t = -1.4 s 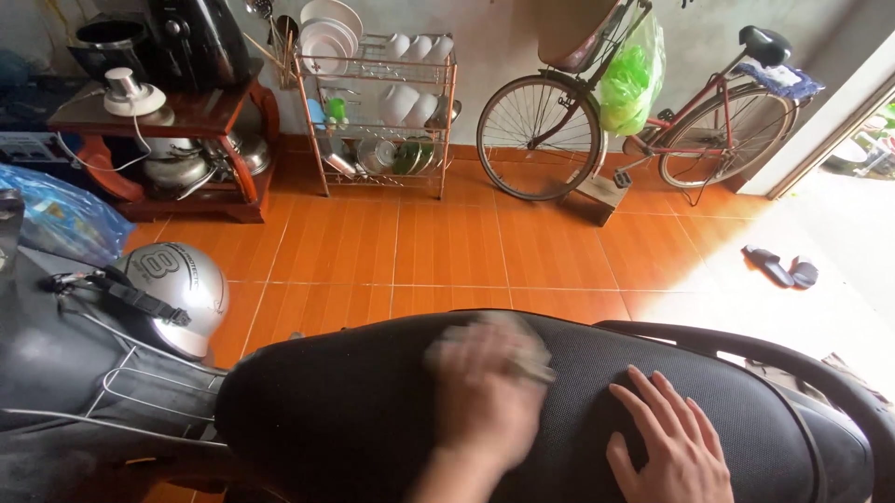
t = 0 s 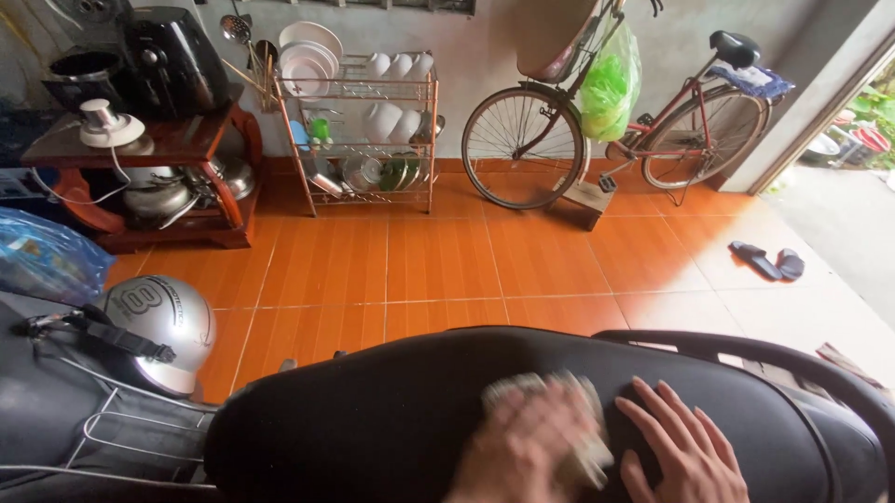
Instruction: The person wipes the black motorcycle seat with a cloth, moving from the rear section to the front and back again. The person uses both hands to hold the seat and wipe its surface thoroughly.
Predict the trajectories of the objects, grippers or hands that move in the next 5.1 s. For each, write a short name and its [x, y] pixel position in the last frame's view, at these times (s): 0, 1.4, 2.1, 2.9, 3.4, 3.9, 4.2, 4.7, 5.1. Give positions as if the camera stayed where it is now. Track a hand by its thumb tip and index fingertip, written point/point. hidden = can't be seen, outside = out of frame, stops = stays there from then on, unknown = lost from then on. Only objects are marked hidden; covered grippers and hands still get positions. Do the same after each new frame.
beige wiping cloth: [551, 426] [405, 438] [458, 376] [366, 446] [304, 453] [398, 487] [496, 482] [381, 386] [280, 374]
left hand: [569, 440]/[576, 410] [470, 467]/[446, 395] [519, 400]/[513, 349] [384, 452]/[398, 406] [344, 449]/[334, 422] [388, 502]/[390, 448] [515, 449]/[508, 440] [433, 386]/[418, 353] [333, 364]/[327, 363]

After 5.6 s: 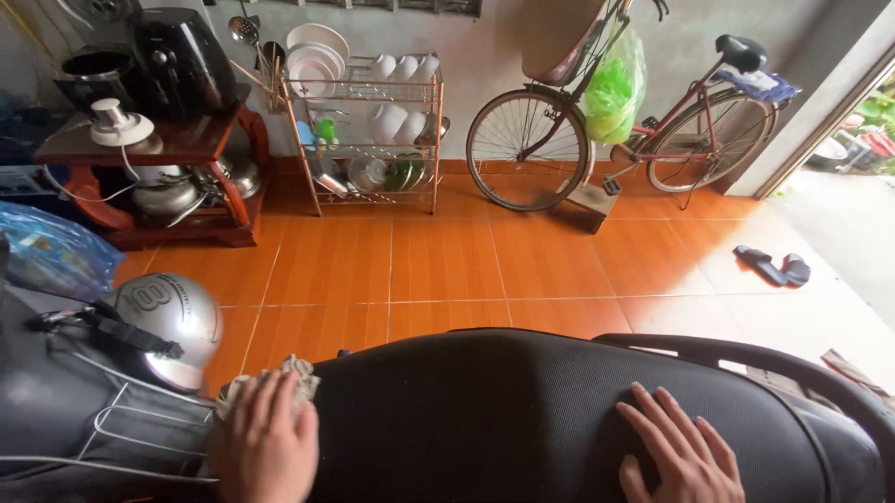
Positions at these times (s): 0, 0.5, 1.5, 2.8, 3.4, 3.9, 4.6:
beige wiping cloth: [266, 394] [288, 403] hidden [455, 477] [367, 398] [283, 411] [477, 444]
left hand: [318, 407]/[310, 372] [352, 412]/[351, 375] unknown
right hand: [629, 459]/[620, 399] [634, 461]/[622, 402] [628, 458]/[619, 398] [630, 460]/[625, 402] [644, 452]/[639, 390] stops

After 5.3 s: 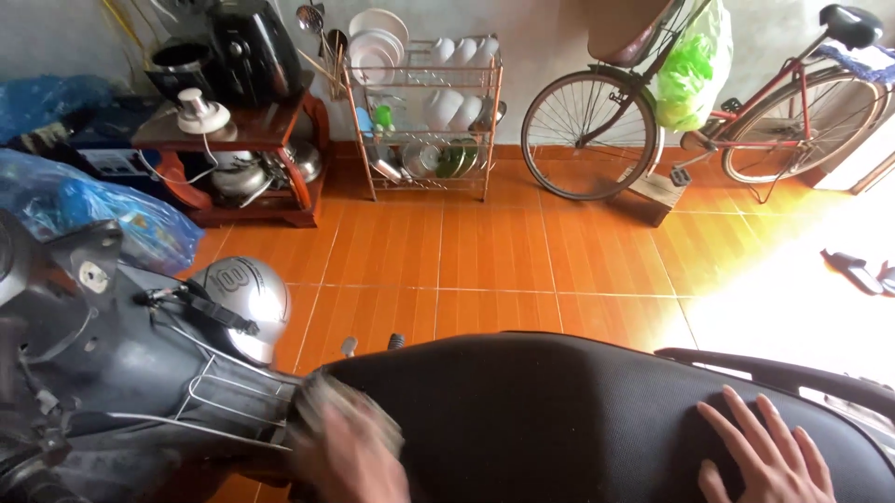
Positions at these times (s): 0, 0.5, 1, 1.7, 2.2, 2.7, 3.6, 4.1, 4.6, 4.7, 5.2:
beige wiping cloth: [343, 419] [391, 448] [354, 372] [460, 396] [425, 390] [419, 467] [322, 387] [548, 467] [576, 453] [544, 387] [527, 362]
left hand: [361, 407]/[323, 384] [419, 402]/[395, 386] [389, 371]/[381, 359] [488, 460]/[499, 445] [470, 411]/[473, 399] [413, 426]/[424, 450] [371, 415]/[364, 370] [540, 466]/[535, 438] [610, 466]/[605, 446] [562, 423]/[567, 385] [559, 382]/[568, 365]

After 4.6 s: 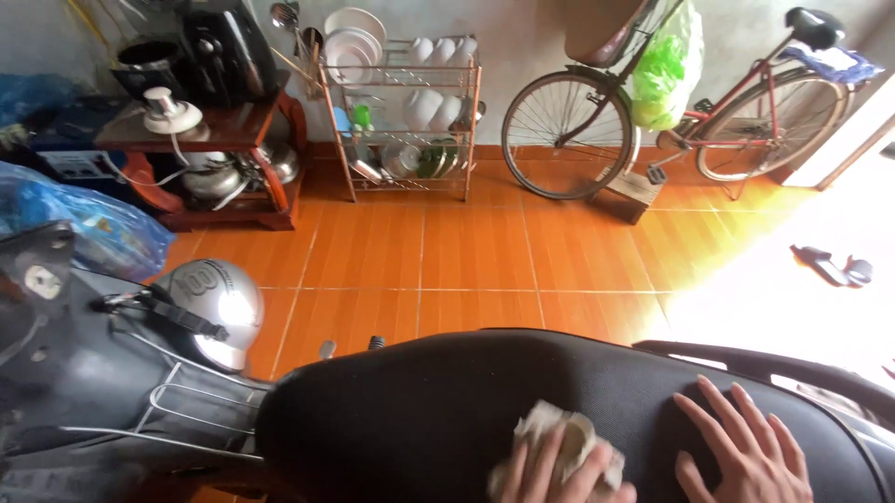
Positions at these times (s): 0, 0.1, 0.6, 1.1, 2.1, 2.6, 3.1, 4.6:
beige wiping cloth: [557, 450] [524, 384] [507, 359] [521, 394] [524, 448] outside outside outside
left hand: [591, 462]/[585, 442] [543, 420]/[548, 382] [539, 378]/[548, 361] [545, 432]/[553, 393] [548, 483]/[556, 437] outside/[321, 499] outside outside
right hand: [682, 459]/[681, 392] [686, 458]/[684, 392] [686, 461]/[686, 394] [680, 461]/[681, 394] [699, 447]/[694, 397] outside/[771, 454] [752, 499]/[740, 460] outside

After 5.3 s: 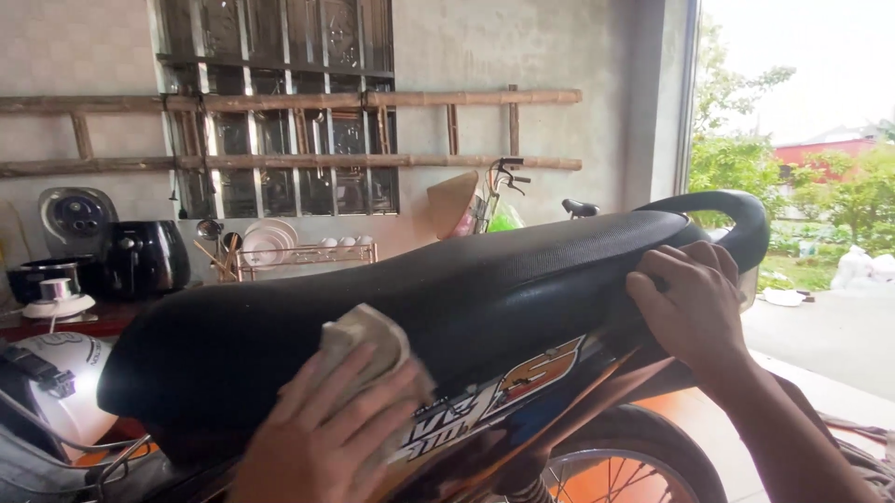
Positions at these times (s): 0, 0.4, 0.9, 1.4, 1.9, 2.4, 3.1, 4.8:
beige wiping cloth: [369, 374] [530, 317] [355, 398] [352, 390] [344, 386] [344, 383] [343, 385] [372, 343]
left hand: [399, 441]/[426, 401] [549, 382]/[572, 346] [369, 451]/[401, 424] [364, 448]/[397, 414] [365, 444]/[393, 411] [362, 453]/[393, 408] [364, 448]/[392, 405] [404, 418]/[426, 376]
right hand: [638, 273]/[646, 299] [638, 274]/[654, 299] [604, 291]/[645, 308] [606, 288]/[643, 303] [610, 282]/[642, 300] [611, 281]/[646, 298] [614, 275]/[645, 295] [617, 261]/[657, 291]

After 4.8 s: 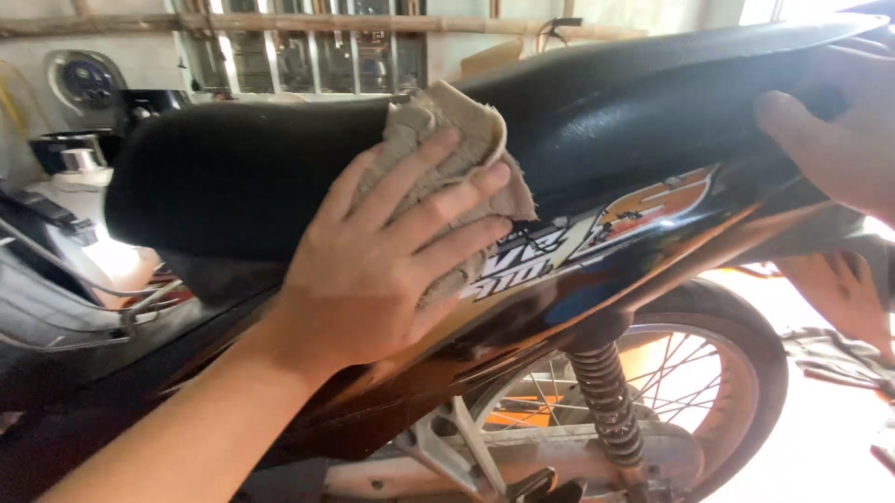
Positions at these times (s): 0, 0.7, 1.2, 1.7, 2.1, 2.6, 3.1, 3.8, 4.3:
beige wiping cloth: [445, 175] [478, 214] [487, 193] [637, 134] [646, 144] [654, 126] [551, 146] [749, 121] [707, 84]
left hand: [484, 274]/[518, 220] [523, 309]/[561, 248] [533, 302]/[576, 226] [687, 234]/[712, 182] [387, 320]/[362, 229] [364, 345]/[336, 270] [346, 357]/[322, 283] [356, 351]/[321, 262] [347, 342]/[317, 259]
right hand: [778, 93]/[831, 137] [746, 156]/[780, 179] [762, 121]/[797, 158] [665, 167]/[680, 59] [604, 228]/[597, 89] [656, 182]/[621, 83] [576, 213]/[531, 54] [748, 125]/[729, 49] [687, 92]/outside

